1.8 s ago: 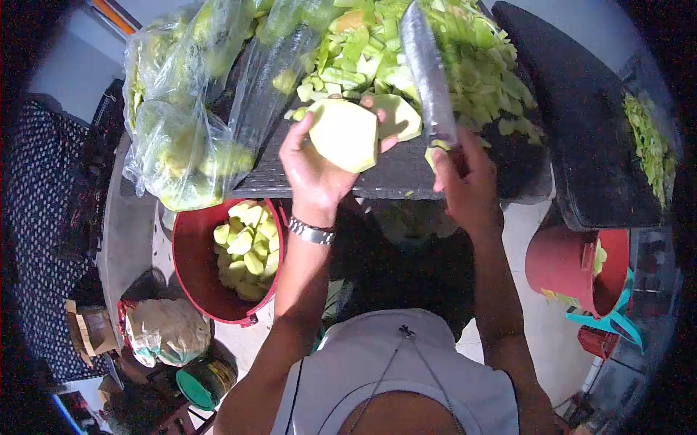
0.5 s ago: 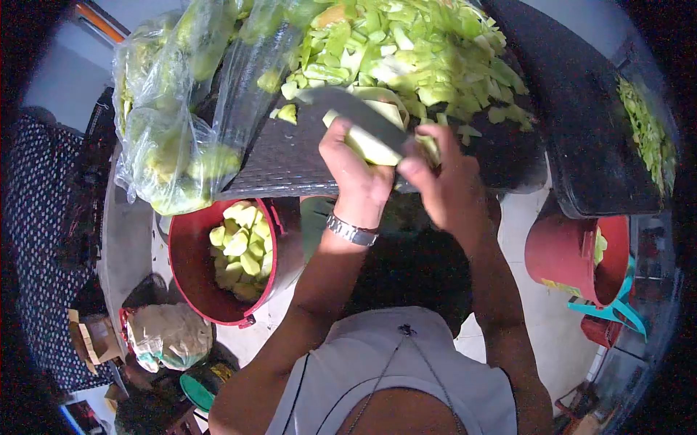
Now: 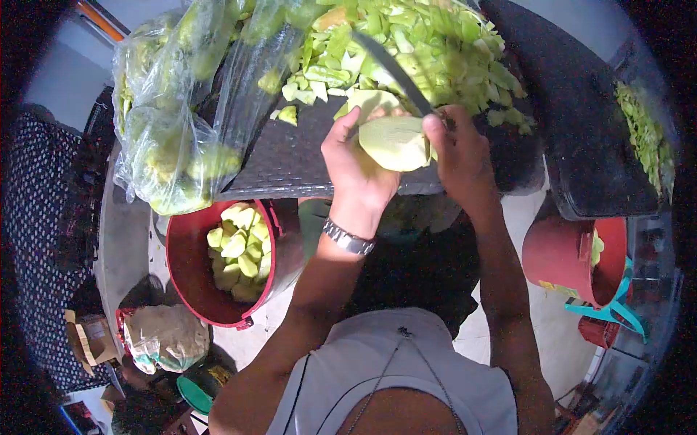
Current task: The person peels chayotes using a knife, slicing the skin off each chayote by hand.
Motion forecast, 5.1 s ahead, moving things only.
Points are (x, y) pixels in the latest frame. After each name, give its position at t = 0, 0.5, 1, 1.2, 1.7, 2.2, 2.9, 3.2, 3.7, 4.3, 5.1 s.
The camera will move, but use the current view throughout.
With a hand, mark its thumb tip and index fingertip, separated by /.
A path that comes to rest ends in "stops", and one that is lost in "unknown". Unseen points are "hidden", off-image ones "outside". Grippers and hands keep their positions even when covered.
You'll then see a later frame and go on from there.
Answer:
kitchen knife with red-brown handle: (412, 91) (451, 103) (436, 176) (435, 175) (432, 172) (425, 166) (419, 170) (415, 136) (376, 169) (374, 143) (400, 109)
peeled chayote half: (394, 142) (383, 147) (382, 142) (382, 142) (394, 151) (401, 156) (379, 142) (375, 137) (379, 134) (386, 137) (362, 114)
left hand: (354, 108)/(381, 102) (358, 119)/(394, 112) (353, 113)/(379, 106) (353, 111)/(380, 105) (372, 119)/(401, 112) (372, 122)/(406, 121) (345, 115)/(374, 102) (330, 101)/(374, 97) (329, 109)/(376, 105) (344, 120)/(381, 106) (327, 88)/(358, 77)
right hand: (432, 119)/(442, 115) (465, 120)/(459, 126) (444, 196)/(442, 195) (444, 195)/(440, 199) (435, 192)/(438, 192) (425, 183)/(425, 192) (426, 194)/(416, 192) (424, 184)/(440, 167) (402, 198)/(418, 178) (394, 177)/(415, 140) (400, 138)/(414, 135)

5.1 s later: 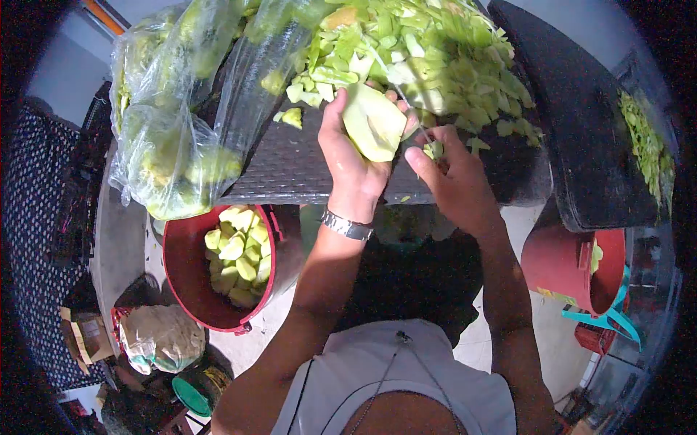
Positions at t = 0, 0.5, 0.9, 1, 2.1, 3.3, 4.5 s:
kitchen knife with red-brown handle: (414, 117) (433, 158) (429, 163) (430, 166) (430, 169) (396, 185) (388, 175)
peeled chayote half: (374, 122) (373, 128) (379, 135) (381, 138) (403, 158) (392, 145) (385, 124)
left hand: (338, 92)/(371, 82) (353, 97)/(375, 86) (361, 97)/(385, 93) (362, 100)/(387, 95) (377, 112)/(420, 119) (334, 124)/(389, 114) (333, 98)/(384, 91)
right hand: (413, 149)/(426, 145) (441, 175)/(435, 182) (433, 193)/(438, 181) (433, 198)/(441, 182) (436, 182)/(416, 183) (417, 216)/(429, 198) (413, 204)/(427, 188)

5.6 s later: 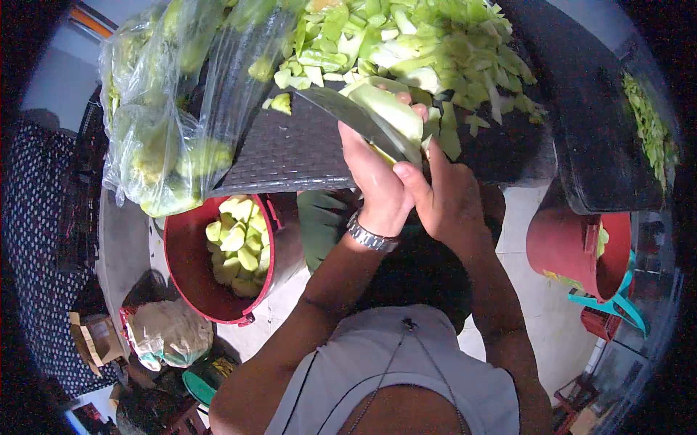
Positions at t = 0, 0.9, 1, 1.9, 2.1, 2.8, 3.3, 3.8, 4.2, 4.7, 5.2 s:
kitchen knife with red-brown handle: (381, 138) (450, 127) (443, 138) (442, 160) (440, 151) (426, 150) (437, 100) (435, 90) (432, 73) (455, 89) (441, 185)
peeled chayote half: (390, 120) (380, 119) (381, 119) (401, 135) (413, 144) (388, 115) (402, 121) (408, 127) (404, 122) (378, 115) (382, 118)
left hand: (349, 108)/(380, 91) (359, 104)/(389, 83) (354, 97)/(379, 81) (376, 93)/(413, 92) (390, 103)/(426, 105) (350, 75)/(400, 77) (372, 82)/(407, 86) (385, 95)/(412, 93) (379, 82)/(410, 86) (350, 78)/(391, 79) (366, 84)/(389, 83)
right hand: (396, 169)/(422, 141) (461, 139)/(432, 175) (451, 155)/(436, 175) (433, 189)/(437, 176) (433, 179)/(432, 178) (438, 155)/(427, 188) (402, 160)/(440, 121) (413, 157)/(442, 123) (421, 124)/(438, 116) (451, 120)/(461, 111) (443, 221)/(444, 201)

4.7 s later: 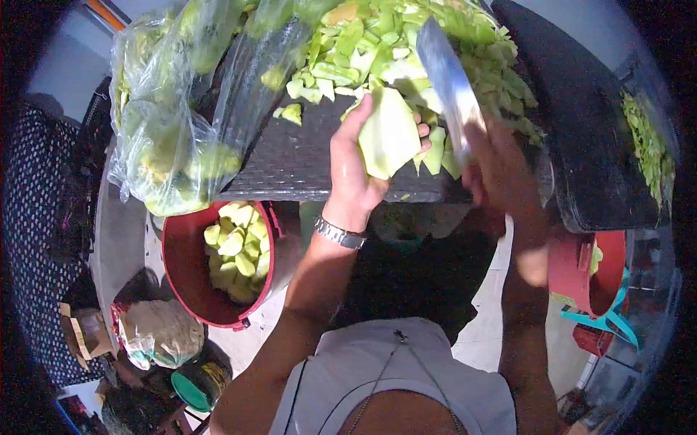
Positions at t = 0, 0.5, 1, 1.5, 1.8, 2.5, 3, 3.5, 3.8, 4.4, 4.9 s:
kitchen knife with red-brown handle: (462, 111) (443, 202) (438, 202) (437, 191) (448, 192) (423, 125) (457, 84) (456, 127) (461, 183) (434, 139) (455, 116)
peeled chayote half: (389, 133) (393, 136) (407, 157) (414, 169) (412, 154) (335, 164) hidden hidden hidden hidden hidden
peeled chayote half: (351, 112) (351, 112) (351, 112) (351, 112) (351, 112) (351, 112) (351, 112) (420, 130) (321, 67) (273, 132) (263, 155)
left hand: (366, 96)/(403, 99) (380, 103)/(400, 103) (399, 122)/(416, 116) (402, 137)/(428, 139) (352, 116)/(407, 109) (304, 131)/(339, 119) (347, 159)/(336, 122) (412, 152)/(421, 117) (342, 84)/(325, 59) (293, 144)/(266, 121) (282, 167)/(256, 145)
right hand: (456, 141)/(466, 132) (444, 236)/(445, 217) (444, 211)/(431, 213) (437, 202)/(423, 205) (462, 200)/(441, 208) (412, 155)/(423, 173) (462, 111)/(485, 117) (455, 165)/(489, 155) (476, 208)/(502, 187) (458, 150)/(475, 131) (485, 131)/(483, 124)

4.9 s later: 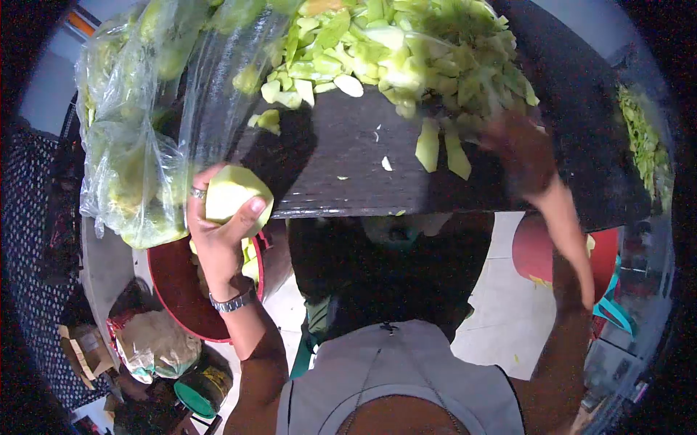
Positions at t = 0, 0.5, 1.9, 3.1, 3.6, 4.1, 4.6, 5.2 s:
kitchen knife with red-brown handle: (457, 122) (406, 94) (404, 198) (454, 205) (436, 234) (443, 226) (440, 215) (432, 209)
peeled chayote half: (236, 198) (254, 212) (418, 181) (382, 182) (388, 181) (400, 185) (416, 196) (417, 190)
pile of green chayote peels: (401, 54) (407, 44) (428, 80) stops
left hand: (261, 196)/(229, 170) (280, 216)/(241, 180) (426, 197)/(411, 172) (348, 139)/(395, 132) (349, 144)/(387, 134) (358, 152)/(393, 143) (383, 163)/(417, 154) (382, 156)/(419, 150)
right hand: (491, 141)/(488, 132) (440, 98)/(440, 95) (417, 229)/(454, 187) (458, 211)/(448, 220) (441, 238)/(435, 248) (445, 234)/(438, 235) (440, 230)/(429, 231) (426, 228)/(420, 230)

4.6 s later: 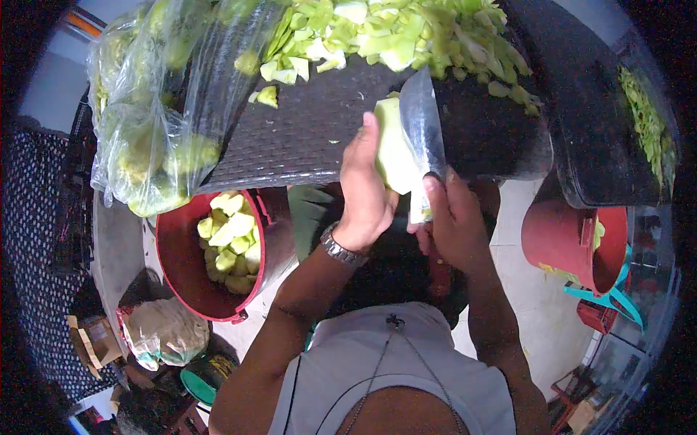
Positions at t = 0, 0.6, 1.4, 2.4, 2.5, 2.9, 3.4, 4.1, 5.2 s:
kitchen knife with red-brown handle: (429, 172) (420, 166) (409, 171) (416, 194) (372, 179) (368, 172) (366, 153) (443, 92) (432, 64)
peeled chayote half: (396, 144) (399, 141) (371, 133) (355, 128) (365, 125) (369, 128) (388, 140) (365, 102) hidden
left hand: (364, 116)/(400, 111) (364, 112)/(403, 108) (334, 103)/(376, 92) (302, 106)/(358, 91) (308, 98)/(370, 87) (317, 106)/(380, 95) (348, 129)/(381, 109) (363, 100)/(375, 76) (193, 47)/(186, 43)
right hand: (429, 186)/(420, 189) (414, 184)/(411, 188) (418, 203)/(408, 206) (418, 211)/(443, 175) (395, 225)/(420, 187) (398, 212)/(415, 200) (395, 190)/(420, 173) (466, 101)/(420, 142) (447, 102)/(472, 88)

